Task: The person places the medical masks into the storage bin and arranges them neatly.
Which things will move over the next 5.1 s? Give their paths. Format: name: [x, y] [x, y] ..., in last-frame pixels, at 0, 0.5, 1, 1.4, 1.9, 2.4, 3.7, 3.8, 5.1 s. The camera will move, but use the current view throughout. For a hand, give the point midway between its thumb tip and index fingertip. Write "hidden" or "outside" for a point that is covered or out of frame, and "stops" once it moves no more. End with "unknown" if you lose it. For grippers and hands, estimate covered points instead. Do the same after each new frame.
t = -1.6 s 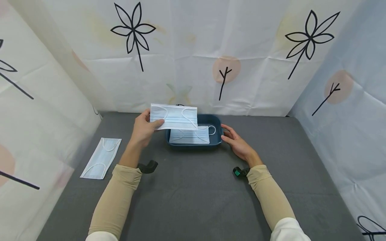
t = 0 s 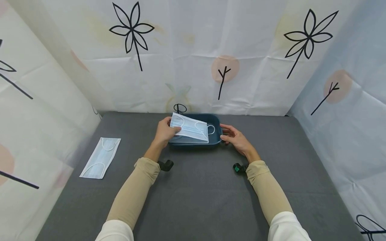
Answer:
left hand: [177, 124] [177, 125] [176, 122] [175, 120] [169, 122] [164, 125] [131, 132] [127, 133] [111, 135]

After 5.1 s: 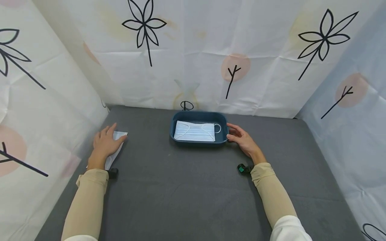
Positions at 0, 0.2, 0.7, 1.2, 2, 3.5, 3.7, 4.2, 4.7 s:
light blue medical mask: [113, 152] [114, 152] [115, 151] [115, 153] [116, 155] [133, 134] [136, 130] [142, 123] [151, 121]
left hand: [118, 129] [116, 129] [118, 136] [119, 138] [116, 136] [119, 117] [119, 115] [122, 112] [129, 111]

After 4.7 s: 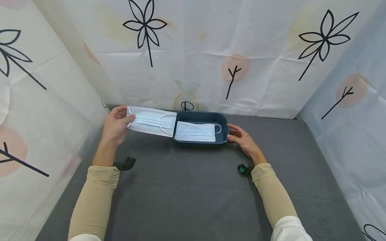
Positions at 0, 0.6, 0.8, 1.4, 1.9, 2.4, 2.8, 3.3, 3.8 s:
light blue medical mask: [151, 121] [164, 115] [170, 115] [188, 119] [197, 124] [197, 127] [198, 128] [197, 130] [196, 132]
left hand: [130, 112] [143, 109] [149, 108] [169, 111] [179, 115] [181, 118] [181, 119] [182, 116] [183, 111]

